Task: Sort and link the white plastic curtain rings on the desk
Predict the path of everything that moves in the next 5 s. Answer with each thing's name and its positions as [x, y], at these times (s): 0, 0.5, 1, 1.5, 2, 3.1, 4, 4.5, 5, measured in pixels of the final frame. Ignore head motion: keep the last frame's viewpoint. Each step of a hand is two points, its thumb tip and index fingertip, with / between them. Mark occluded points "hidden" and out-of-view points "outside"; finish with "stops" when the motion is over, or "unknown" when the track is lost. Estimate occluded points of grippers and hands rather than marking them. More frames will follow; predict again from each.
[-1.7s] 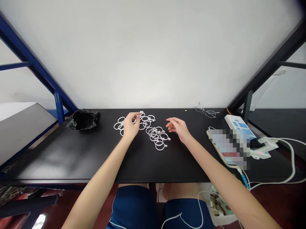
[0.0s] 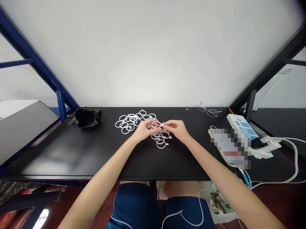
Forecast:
white plastic curtain ring: hidden hidden hidden hidden hidden hidden [142, 123] [157, 127] [158, 128]
left hand: [161, 130]/[159, 122] [161, 129]/[160, 125] [161, 129]/[161, 125] [161, 129]/[161, 125] [157, 123]/[156, 120] [142, 124]/[144, 123] [144, 122]/[144, 123] [157, 126]/[158, 125] [163, 132]/[162, 127]

